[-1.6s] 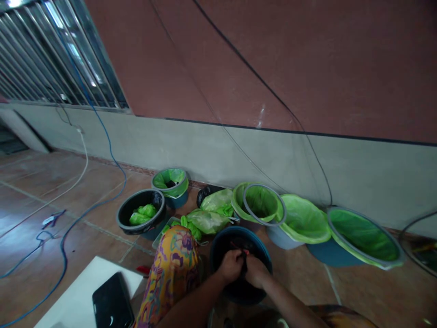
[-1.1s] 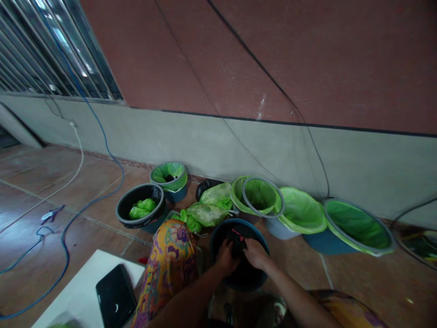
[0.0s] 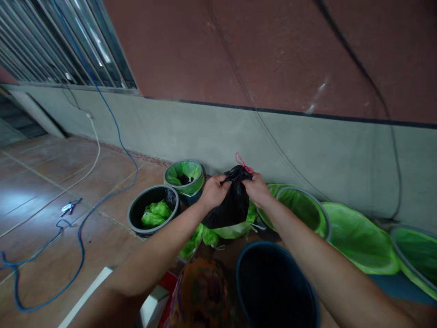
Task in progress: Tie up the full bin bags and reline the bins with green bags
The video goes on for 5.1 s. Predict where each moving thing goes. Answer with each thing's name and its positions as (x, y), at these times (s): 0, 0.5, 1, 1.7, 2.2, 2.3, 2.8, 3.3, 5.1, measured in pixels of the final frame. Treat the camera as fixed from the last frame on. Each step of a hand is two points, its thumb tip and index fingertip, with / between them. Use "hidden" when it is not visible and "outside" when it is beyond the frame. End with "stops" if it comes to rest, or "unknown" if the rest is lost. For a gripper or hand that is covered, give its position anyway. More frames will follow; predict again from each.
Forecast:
black bin bag with red drawstring: (229, 200) (222, 196) (219, 196) (214, 191) (210, 194) stops
full green bag with white drawstring: (232, 230) (232, 230) (232, 230) (223, 218) (223, 219) (225, 216) (237, 173) (234, 190) (234, 189)
empty green bin liner: (191, 244) (191, 244) (191, 244) (191, 244) (191, 244) (191, 244) (191, 244) (191, 244) (193, 234)
left hand: (229, 181)/(231, 188) (223, 213)/(218, 200) (218, 205)/(213, 200) (212, 206)/(210, 206) (216, 230)/(209, 216) (218, 233)/(210, 215) (221, 169)/(222, 167) (225, 198)/(228, 192) (186, 240)/(184, 233)

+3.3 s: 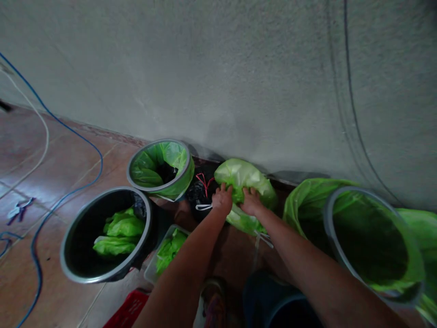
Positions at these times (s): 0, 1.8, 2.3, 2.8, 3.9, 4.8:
empty green bin liner: (170, 251) (182, 252) (205, 255) (277, 265) hidden hidden
left hand: (228, 197)/(233, 186) (169, 276)/(166, 258) unknown
right hand: (239, 203)/(243, 186) (201, 249)/(208, 235) unknown

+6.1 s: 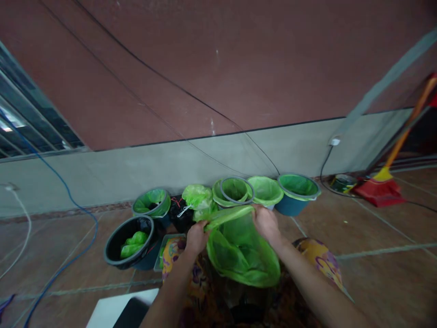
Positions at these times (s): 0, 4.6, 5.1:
empty green bin liner: (241, 246) (235, 232) (232, 234)
left hand: (210, 229)/(210, 228) (219, 249)/(221, 247) (247, 259)/(246, 258)

